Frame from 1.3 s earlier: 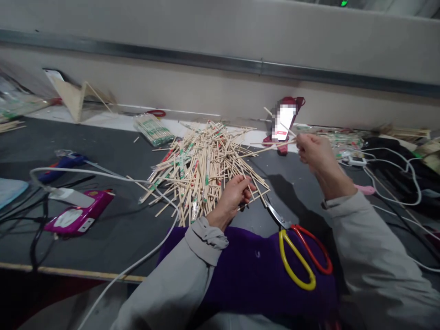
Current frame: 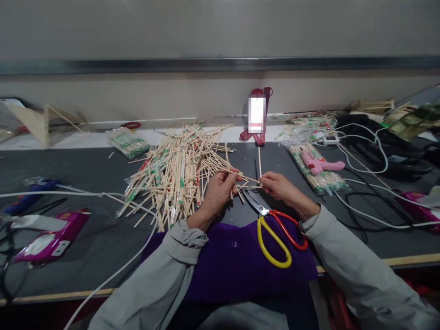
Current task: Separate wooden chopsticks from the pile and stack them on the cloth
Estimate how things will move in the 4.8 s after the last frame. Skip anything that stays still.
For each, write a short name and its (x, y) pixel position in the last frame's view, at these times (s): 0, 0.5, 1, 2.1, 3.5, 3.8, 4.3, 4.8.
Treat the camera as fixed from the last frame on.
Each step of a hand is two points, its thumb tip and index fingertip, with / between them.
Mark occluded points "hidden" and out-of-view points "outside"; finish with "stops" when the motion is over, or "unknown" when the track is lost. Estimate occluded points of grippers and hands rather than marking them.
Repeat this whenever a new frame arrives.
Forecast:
small bunch of wooden chopsticks: (241, 177) (220, 155) (236, 167) (238, 174) (243, 172) (244, 172) (250, 187) (253, 197)
single wooden chopstick: (247, 187) (247, 185) (242, 189) (237, 208) stops
left hand: (240, 172)/(238, 172) (224, 162)/(223, 158) (244, 165)/(244, 171) (238, 166)/(241, 169) (250, 178)/(252, 185) (251, 179)/(253, 186) (257, 188)/(256, 198) (261, 197)/(253, 207)
right hand: (259, 181)/(262, 184) (264, 179)/(266, 185) (258, 181)/(261, 189) (249, 185)/(252, 197) (247, 203)/(253, 211) (248, 202)/(254, 211) (267, 168)/(259, 166) (270, 174)/(263, 176)

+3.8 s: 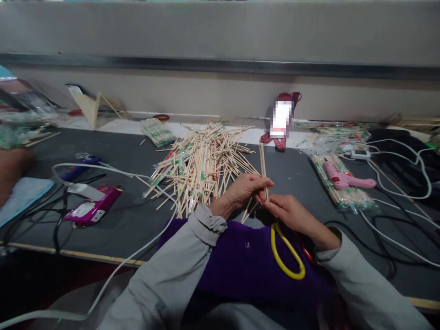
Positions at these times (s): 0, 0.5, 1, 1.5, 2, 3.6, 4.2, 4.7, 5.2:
small bunch of wooden chopsticks: (264, 173) (269, 189) (269, 199) (258, 202) (242, 181) (239, 180) stops
left hand: (272, 181)/(272, 188) (276, 191)/(273, 201) (279, 201)/(269, 210) (269, 202)/(262, 213) (249, 177)/(250, 185) (244, 175)/(247, 184) (246, 176)/(249, 185) (247, 176)/(249, 185) (244, 175)/(247, 183)
right hand: (264, 204)/(269, 214) (289, 173)/(280, 170) (290, 179)/(282, 180) (295, 179)/(289, 180) (268, 179)/(269, 183) (260, 155)/(259, 157) (285, 170)/(283, 169) (298, 156)/(297, 156) (311, 139)/(309, 141)

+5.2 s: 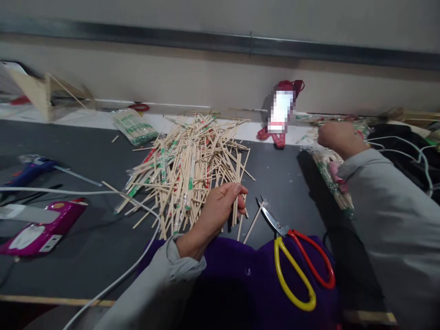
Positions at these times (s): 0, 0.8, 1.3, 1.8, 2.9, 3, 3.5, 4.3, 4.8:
small bunch of wooden chopsticks: (236, 188) (230, 190) (228, 187) (310, 166) (299, 175) (300, 175) (300, 175) (289, 180) (290, 179)
left hand: (243, 185)/(246, 194) (235, 180)/(240, 183) (231, 172)/(237, 175) (297, 166)/(296, 176) (247, 191)/(249, 189) (240, 187)/(240, 187) (245, 179)/(240, 178) (261, 193)/(261, 191) (258, 194)/(263, 188)
right hand: (315, 136)/(312, 139) (275, 185)/(274, 189) (249, 229)/(238, 219) (330, 156)/(323, 160) (316, 165)/(309, 167) (317, 165)/(309, 167) (313, 165)/(308, 169) (305, 169)/(300, 173) (311, 165)/(304, 170)

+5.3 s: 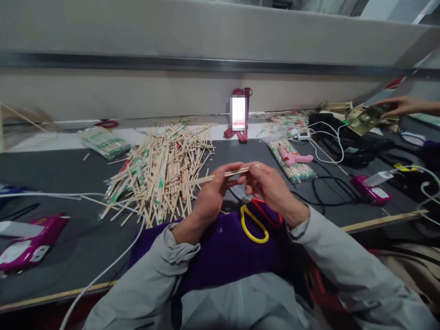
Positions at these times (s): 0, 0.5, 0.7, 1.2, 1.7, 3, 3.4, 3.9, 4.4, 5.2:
scissors with red and yellow handles: (256, 214) (256, 208) (260, 208) (269, 203) (254, 188) (223, 205) stops
small bunch of wooden chopsticks: (234, 173) (225, 238) (240, 261) (252, 247) (258, 239) (226, 152) (231, 148) (238, 153) stops
left hand: (218, 168)/(233, 167) (230, 245)/(233, 243) (238, 258)/(242, 241) (254, 245)/(255, 231) (259, 242)/(269, 232) (225, 141)/(234, 145) (230, 142)/(233, 144) (239, 153)/(241, 158) (240, 154)/(241, 160) (238, 153)/(238, 161)
right hand: (252, 168)/(243, 173) (252, 211)/(247, 197) (258, 208)/(251, 196) (268, 203)/(258, 193) (251, 187)/(244, 177) (235, 161)/(234, 167) (239, 161)/(239, 167) (238, 167)/(237, 171) (237, 168)/(241, 174) (236, 165)/(235, 169)

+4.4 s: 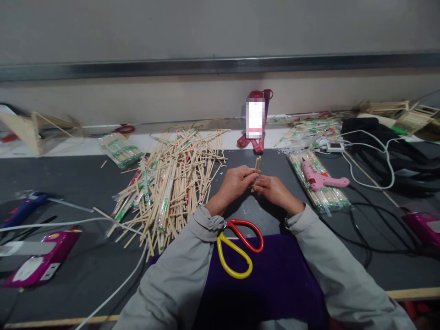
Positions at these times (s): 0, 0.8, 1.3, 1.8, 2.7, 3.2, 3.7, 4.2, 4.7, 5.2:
small bunch of wooden chopsticks: (256, 174) (253, 173) (256, 194) (262, 200) (258, 185) (256, 184) (252, 184) (247, 194) (251, 188) (214, 156)
left hand: (257, 175)/(258, 180) (255, 173)/(254, 182) (263, 190)/(261, 196) (270, 195)/(265, 201) (243, 190)/(242, 195) (259, 189)/(259, 197) (261, 181)/(262, 188) (263, 178)/(266, 185) (268, 178)/(270, 187) (217, 140)/(226, 144)
right hand: (253, 187)/(257, 195) (252, 186)/(249, 190) (267, 170)/(261, 171) (265, 171)/(264, 173) (273, 178)/(277, 180) (256, 182)/(257, 186) (264, 173)/(261, 177) (263, 173)/(266, 177) (267, 172)/(269, 178) (246, 184)/(248, 187)

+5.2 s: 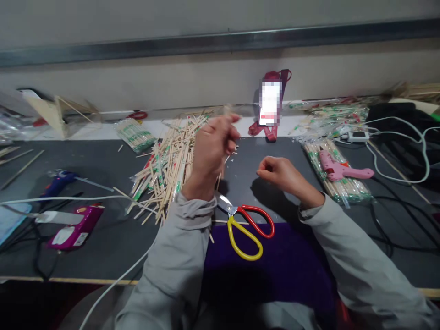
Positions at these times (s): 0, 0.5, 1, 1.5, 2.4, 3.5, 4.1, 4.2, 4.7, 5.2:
small bunch of wooden chopsticks: (226, 138) (194, 128) (197, 129) (189, 129) (187, 130) (207, 147) (254, 160) (256, 163) (261, 167) (260, 169)
short wooden chopstick piece: hidden hidden hidden hidden (225, 134) (236, 145) (258, 159) (259, 163) (264, 167) (263, 169)
left hand: (230, 119)/(239, 125) (192, 107)/(201, 107) (193, 103)/(204, 105) (184, 103)/(195, 104) (184, 108)/(190, 109) (206, 121)/(211, 123) (262, 139)/(266, 142) (265, 144)/(267, 145) (268, 156)/(272, 153) (267, 160)/(271, 160)
right hand: (257, 170)/(259, 174) (231, 162)/(230, 164) (239, 173)/(238, 174) (230, 152)/(230, 151) (227, 135)/(225, 135) (240, 154)/(237, 152) (256, 176)/(254, 176) (257, 178)/(254, 180) (257, 180)/(258, 188) (256, 180)/(257, 188)

